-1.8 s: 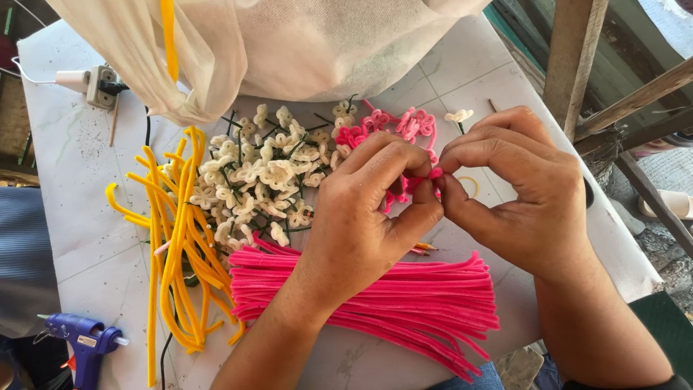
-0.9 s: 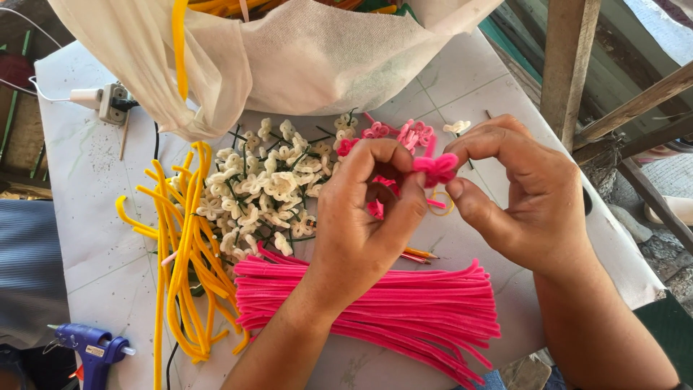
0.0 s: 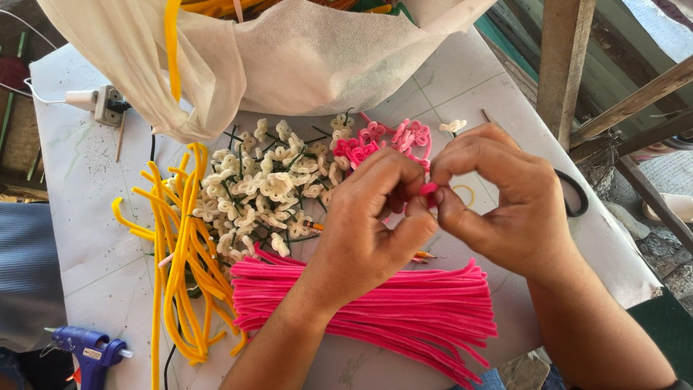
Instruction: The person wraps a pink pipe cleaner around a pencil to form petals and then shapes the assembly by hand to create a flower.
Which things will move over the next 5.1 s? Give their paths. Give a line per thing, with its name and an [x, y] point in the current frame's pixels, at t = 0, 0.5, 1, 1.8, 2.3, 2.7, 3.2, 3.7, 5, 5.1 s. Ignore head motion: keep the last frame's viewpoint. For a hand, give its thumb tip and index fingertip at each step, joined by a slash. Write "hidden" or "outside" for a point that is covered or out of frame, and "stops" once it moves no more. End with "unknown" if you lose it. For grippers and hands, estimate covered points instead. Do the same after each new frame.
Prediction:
pink pipe cleaner flower: [429, 191] [421, 162] [366, 172] hidden hidden hidden hidden hidden hidden hidden
pink pipe cleaner: hidden hidden hidden [364, 216] [396, 185] [407, 169] [411, 174] [430, 195] [492, 237] [476, 254]
pair of pencils, orange and striped: [418, 257] [418, 257] [418, 257] [418, 257] [418, 257] [418, 257] [360, 258] [370, 205] [450, 287] [477, 329]
left hand: [420, 202]/[414, 207] [416, 175]/[410, 184] [330, 162]/[334, 138] [272, 265]/[282, 257] [309, 252]/[304, 252] [294, 271]/[293, 272] [326, 243]/[325, 240] [347, 228]/[350, 191] [380, 279]/[395, 252] [380, 308]/[391, 279]
right hand: [444, 190]/[439, 189] [423, 171]/[431, 160] [470, 124]/[463, 134] [434, 199]/[394, 203] [432, 172]/[420, 175] [446, 157]/[426, 159] [421, 179]/[426, 170] [440, 191]/[444, 192] [493, 251]/[467, 213] [531, 235]/[486, 221]

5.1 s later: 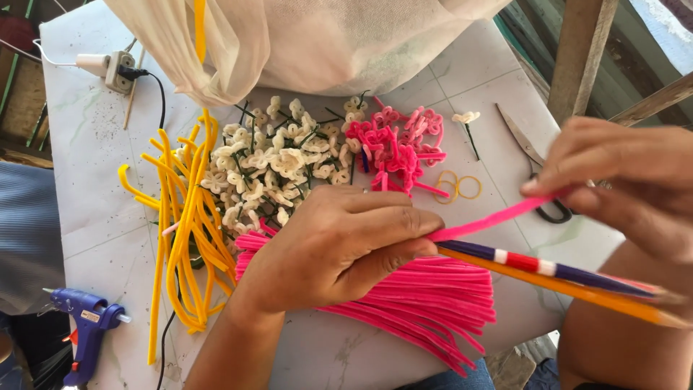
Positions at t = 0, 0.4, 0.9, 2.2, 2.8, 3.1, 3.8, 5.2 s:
pink pipe cleaner: [520, 208] [472, 185] [439, 203] [466, 252] [449, 175] [467, 172] [459, 170] [448, 196]
pair of pencils, orange and striped: [525, 269] [467, 157] [464, 156] [504, 260] [499, 179] [520, 158] [504, 144] [457, 164]
left hand: [430, 250]/[437, 226] [434, 170]/[421, 156] [419, 180]/[410, 155] [441, 257]/[442, 243] [438, 187]/[430, 167] [418, 237]/[457, 166] [450, 183]/[458, 161] [413, 163]/[432, 217]
right hand: [570, 196]/[524, 185] [545, 188]/[501, 191] [489, 240]/[473, 223] [496, 212]/[488, 211] [457, 183]/[439, 184] [482, 171]/[462, 178] [478, 195]/[480, 192] [484, 177]/[496, 175]

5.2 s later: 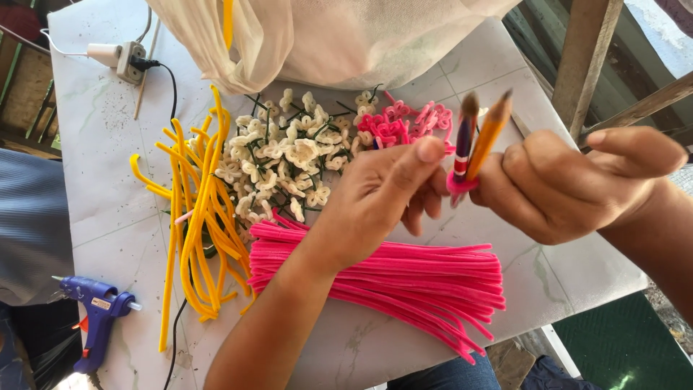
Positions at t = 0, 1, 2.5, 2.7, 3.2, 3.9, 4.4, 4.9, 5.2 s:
pink pipe cleaner: [460, 184] [457, 160] [514, 209] [465, 178] [421, 138] [444, 175] [426, 175] [433, 166] [418, 164]
pair of pencils, orange and striped: [471, 152] [487, 121] [252, 168] [359, 223] [420, 221] stops
left hand: [431, 147]/[445, 204] [458, 176]/[472, 131] [202, 186]/[187, 199] [333, 225]/[311, 239] [400, 133]/[394, 152] [434, 182]/[438, 177] [432, 197]/[428, 195] [428, 178]/[427, 176] [416, 170]/[406, 176]
right hand: [495, 167]/[506, 165] [466, 151]/[503, 159] [526, 183]/[517, 194] [491, 149]/[471, 146] [447, 150]/[421, 137] [454, 167]/[446, 185] [440, 174]/[431, 180] [449, 163]/[443, 162] [429, 174]/[432, 168]

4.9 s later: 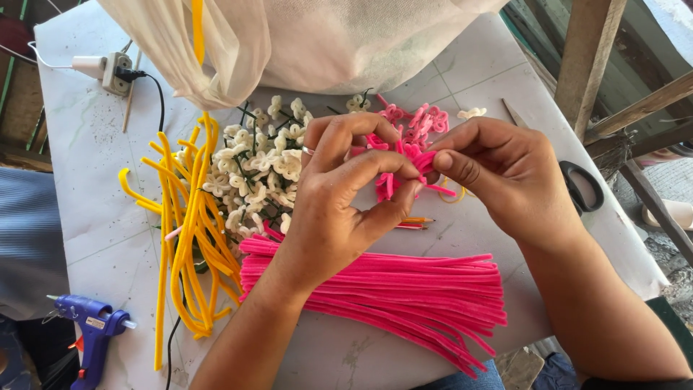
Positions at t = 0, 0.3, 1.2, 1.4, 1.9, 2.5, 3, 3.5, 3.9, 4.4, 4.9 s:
pink pipe cleaner: [422, 164] [406, 162] [412, 160] [412, 172] [419, 209] [415, 188] [420, 182] [418, 212] [432, 198] [432, 154] [430, 183]
left hand: [416, 177]/[414, 175] [404, 169]/[393, 175] [409, 170]/[410, 169] [406, 165]/[404, 163] [412, 199]/[406, 208] [395, 167]/[396, 180] [405, 189]/[400, 205] [403, 208]/[372, 222] [422, 201]/[390, 230] [439, 191]/[452, 170] [419, 179]/[403, 193]
right hand: [440, 160]/[434, 158] [419, 172]/[422, 165] [424, 166]/[425, 159] [414, 175]/[418, 169] [422, 209]/[424, 200] [421, 191]/[425, 185] [438, 179]/[429, 172] [421, 219]/[418, 204] [438, 197]/[442, 191] [440, 159]/[432, 166] [433, 187]/[433, 200]

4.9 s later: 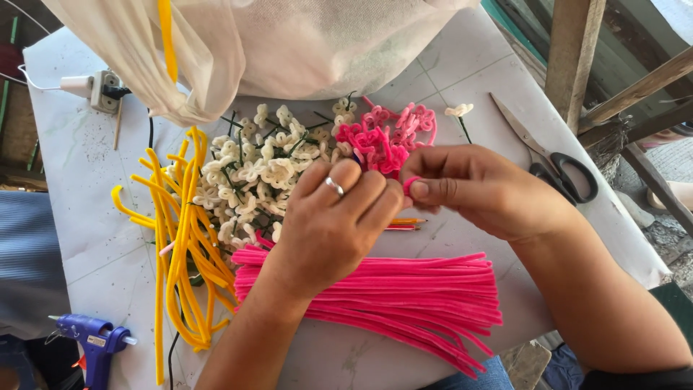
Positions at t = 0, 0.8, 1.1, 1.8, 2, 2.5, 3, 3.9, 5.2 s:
pink pipe cleaner: [412, 186] [411, 194] [418, 204] [426, 161] [445, 128] [436, 144] [439, 152] [436, 128] [463, 169]
left hand: [399, 183]/[385, 198] [411, 195]/[384, 209] [403, 199]/[398, 242] [407, 159]/[413, 179] [430, 146]/[437, 148] [431, 163]/[439, 165] [429, 166]/[430, 180] [427, 147]/[444, 143] [455, 184]/[451, 162]
right hand: [415, 190]/[417, 202] [404, 201]/[399, 208] [420, 183]/[413, 185] [443, 146]/[416, 142] [448, 126]/[454, 90] [447, 136]/[461, 148] [440, 160]/[467, 147] [426, 162]/[440, 156] [471, 170]/[495, 159]

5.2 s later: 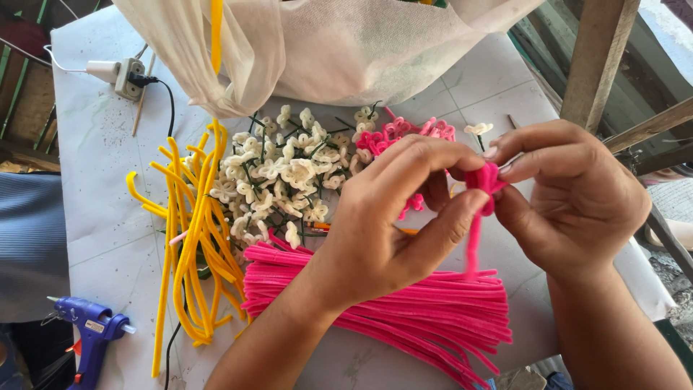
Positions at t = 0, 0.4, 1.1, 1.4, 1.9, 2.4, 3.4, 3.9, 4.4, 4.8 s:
pink pipe cleaner: [484, 182] [457, 167] [488, 175] [483, 181] [486, 168] [484, 171] [457, 181] [469, 145] [458, 154] [466, 167]
left hand: [480, 194]/[477, 174] [455, 172]/[450, 157] [487, 200]/[473, 201] [482, 199]/[480, 159] [470, 185]/[467, 161] [464, 181]/[466, 173] [455, 188]/[458, 180] [460, 175]/[458, 161] [442, 160]/[445, 160] [446, 170]/[445, 171]
right hand: [489, 185]/[513, 177] [462, 183]/[477, 181] [492, 173]/[519, 173] [491, 186]/[515, 184] [510, 168]/[513, 138] [470, 176]/[479, 164] [457, 192]/[445, 188] [473, 160]/[473, 165] [455, 173]/[473, 159] [459, 171]/[466, 165]

